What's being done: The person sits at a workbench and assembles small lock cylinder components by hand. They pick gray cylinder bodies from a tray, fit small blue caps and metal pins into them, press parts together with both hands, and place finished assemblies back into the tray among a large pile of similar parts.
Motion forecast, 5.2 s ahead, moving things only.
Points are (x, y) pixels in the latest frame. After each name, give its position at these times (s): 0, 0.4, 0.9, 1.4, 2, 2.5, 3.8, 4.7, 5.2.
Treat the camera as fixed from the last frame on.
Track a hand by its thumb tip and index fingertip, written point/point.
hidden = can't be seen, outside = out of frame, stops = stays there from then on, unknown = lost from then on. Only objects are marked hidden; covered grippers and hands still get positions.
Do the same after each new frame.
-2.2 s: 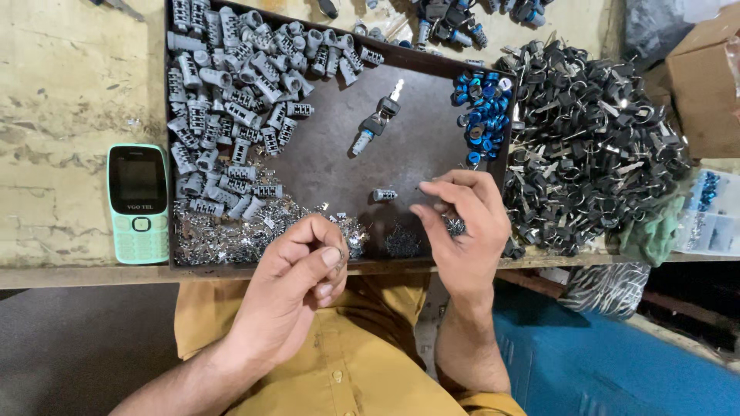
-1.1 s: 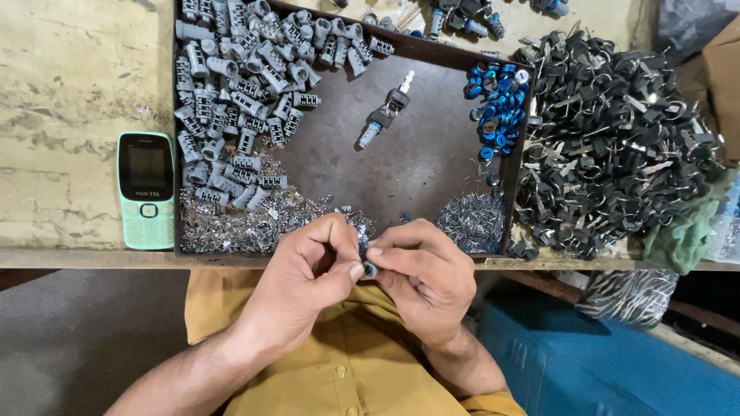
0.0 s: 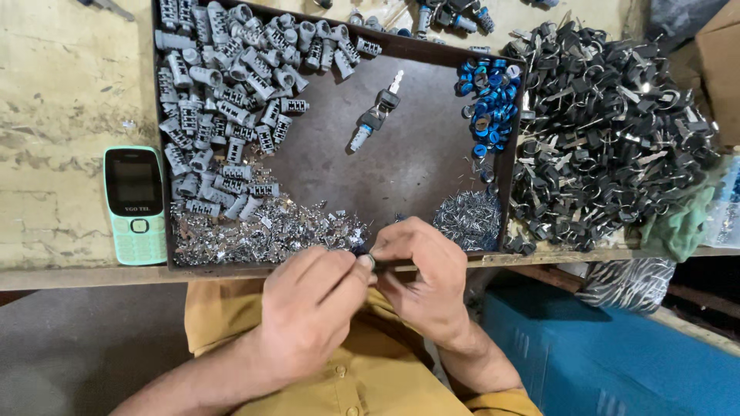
gray lock cylinder body: (365, 261) (365, 258) (364, 254) (363, 250) (337, 241) (315, 224) (332, 255) (352, 267) (359, 275)
small blue cap: hidden hidden (401, 200) (371, 257) (343, 242) (321, 223) (347, 254) (362, 270) (366, 280)
black keys with blue-capped lock cylinder: (376, 114) (376, 114) (376, 114) (376, 114) (376, 114) (390, 156) (368, 254) (393, 252) (393, 256)
left hand: (365, 279)/(362, 265) (353, 249)/(349, 243) (336, 249)/(337, 238) (364, 264)/(358, 252) (342, 252)/(348, 243) (313, 228)/(326, 218) (337, 263)/(340, 239) (343, 264)/(359, 263) (350, 271)/(366, 272)
right hand: (371, 263)/(386, 254) (394, 222)/(407, 200) (415, 203)/(413, 187) (375, 268)/(373, 243) (365, 249)/(372, 197) (392, 172)/(387, 147) (372, 251)/(355, 197) (346, 288)/(364, 252) (339, 302)/(376, 264)

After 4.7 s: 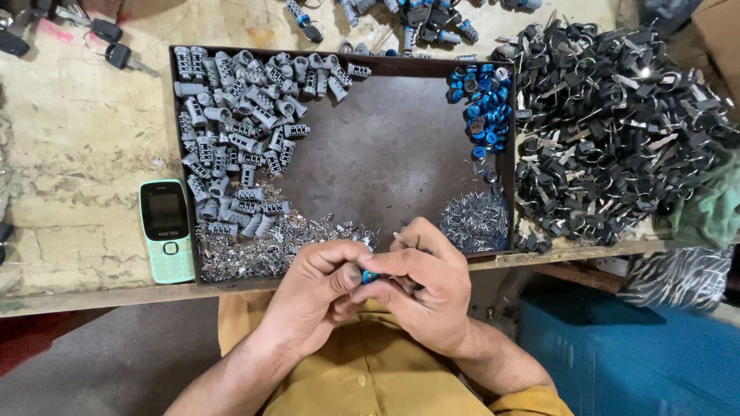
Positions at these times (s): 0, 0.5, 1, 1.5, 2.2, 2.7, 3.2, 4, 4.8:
gray lock cylinder body: (360, 274) (367, 281) (341, 266) (355, 278) hidden hidden hidden hidden hidden
small blue cap: (368, 276) (372, 286) (351, 271) (368, 277) hidden hidden hidden hidden hidden
black keys with blue-capped lock cylinder: (397, 257) (397, 261) (369, 265) hidden hidden hidden hidden hidden hidden
left hand: (350, 272)/(367, 270) (357, 278)/(374, 278) (351, 277)/(352, 263) (352, 280)/(361, 263) (298, 275)/(243, 245) (278, 242)/(263, 240) (268, 256)/(268, 259) (256, 256)/(258, 258) (259, 258)/(261, 259)
right hand: (353, 294)/(366, 258) (348, 307)/(380, 269) (382, 279)/(376, 248) (380, 277)/(358, 241) (373, 291)/(361, 265) (422, 239)/(438, 212) (425, 249)/(443, 219) (431, 254)/(445, 223) (429, 254)/(445, 226)

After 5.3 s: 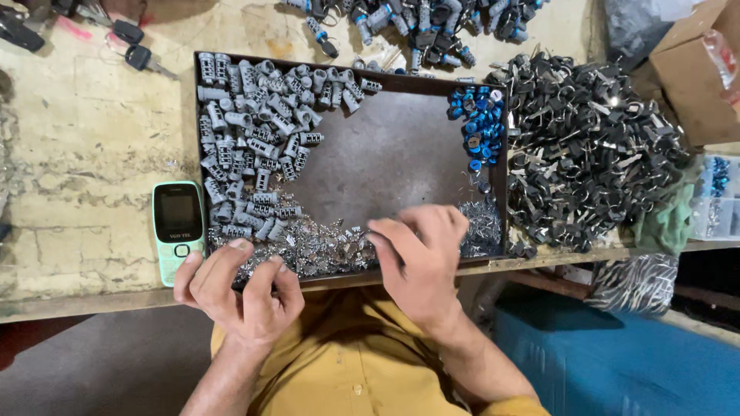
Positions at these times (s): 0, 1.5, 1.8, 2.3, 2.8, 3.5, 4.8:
tiny metal pins: hidden (398, 298) (362, 269) (378, 268) (394, 268) (396, 264) (411, 276)
left hand: (270, 261)/(274, 262) (387, 303)/(388, 299) (357, 274)/(356, 273) (365, 277)/(359, 277) (391, 270)/(385, 274) (389, 267)/(384, 272) (399, 271)/(397, 276)
right hand: (377, 239)/(379, 229) (396, 295)/(410, 288) (418, 230)/(428, 216) (422, 228)/(426, 221) (400, 270)/(406, 262) (402, 264)/(405, 256) (425, 272)/(427, 268)

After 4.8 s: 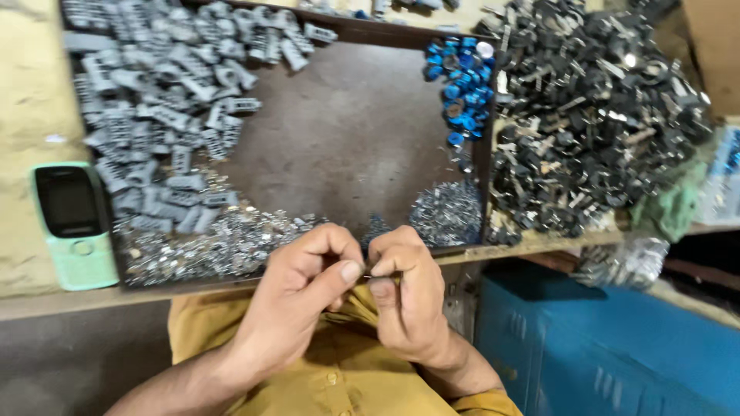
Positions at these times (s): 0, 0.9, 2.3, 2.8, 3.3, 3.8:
gray lock cylinder body: hidden hidden hidden (325, 237) (340, 257) (336, 269)
tiny metal pins: (367, 275) (356, 261) hidden hidden hidden hidden
left hand: (354, 267)/(352, 272) (345, 257)/(351, 264) (273, 258)/(268, 262) (308, 255)/(302, 260) (324, 263)/(315, 270) (330, 272)/(312, 276)
right hand: (382, 272)/(386, 266) (356, 262)/(370, 257) (241, 116)/(221, 97) (335, 242)/(345, 227) (348, 255)/(342, 242) (342, 266)/(342, 254)

